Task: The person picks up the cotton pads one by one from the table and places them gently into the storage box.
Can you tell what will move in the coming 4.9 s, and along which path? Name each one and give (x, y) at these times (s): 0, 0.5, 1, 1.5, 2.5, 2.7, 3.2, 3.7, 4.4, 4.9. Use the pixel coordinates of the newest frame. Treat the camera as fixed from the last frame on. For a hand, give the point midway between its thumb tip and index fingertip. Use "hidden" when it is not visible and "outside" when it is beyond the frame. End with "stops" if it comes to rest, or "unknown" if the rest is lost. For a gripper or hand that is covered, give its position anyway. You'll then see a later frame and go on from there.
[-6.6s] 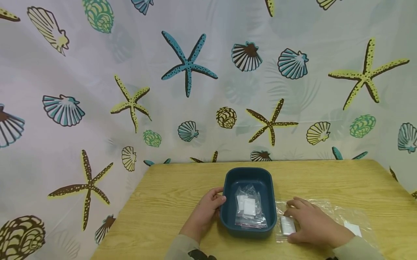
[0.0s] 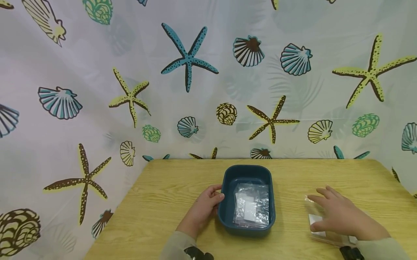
white cotton pad in clear bag: (316, 222) (316, 222) (316, 224) (315, 219) (314, 217) (314, 216) (312, 216) (312, 216) (311, 213) (311, 213)
right hand: (287, 204) (290, 211) (290, 213) (289, 210) (289, 211) (288, 210) (286, 209) (286, 209) (288, 206) (288, 205)

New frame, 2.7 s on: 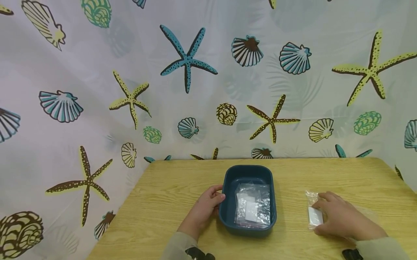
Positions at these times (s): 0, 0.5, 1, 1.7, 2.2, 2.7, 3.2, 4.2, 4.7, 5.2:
white cotton pad in clear bag: (315, 216) (313, 215) (313, 215) (313, 213) (312, 212) (312, 213) (313, 213) (311, 211) (306, 205) (293, 201)
right hand: (290, 210) (288, 209) (288, 209) (290, 206) (289, 204) (290, 206) (290, 207) (287, 205) (284, 198) (271, 195)

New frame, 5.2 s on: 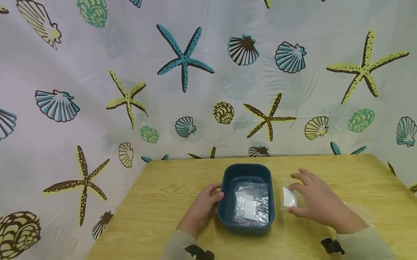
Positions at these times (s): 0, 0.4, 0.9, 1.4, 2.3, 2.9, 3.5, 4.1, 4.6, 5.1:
white cotton pad in clear bag: (289, 198) (273, 191) (256, 187) (242, 191) (242, 213) stops
right hand: (268, 192) (255, 187) (239, 183) (227, 187) (229, 187) (243, 188) (268, 188) (300, 199) (321, 212) (324, 217)

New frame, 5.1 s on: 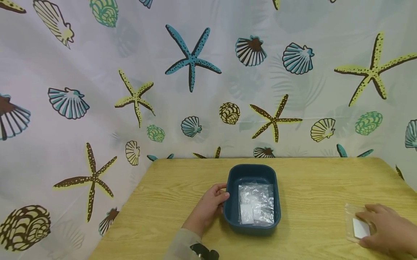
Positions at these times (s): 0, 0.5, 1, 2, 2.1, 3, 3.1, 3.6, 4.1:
white cotton pad in clear bag: (361, 228) (360, 224) (355, 219) (310, 200) (303, 196) (255, 190) (254, 189) (254, 193) (253, 212)
right hand: (330, 219) (329, 216) (325, 212) (284, 194) (278, 191) (237, 185) (236, 184) (236, 188) (241, 186)

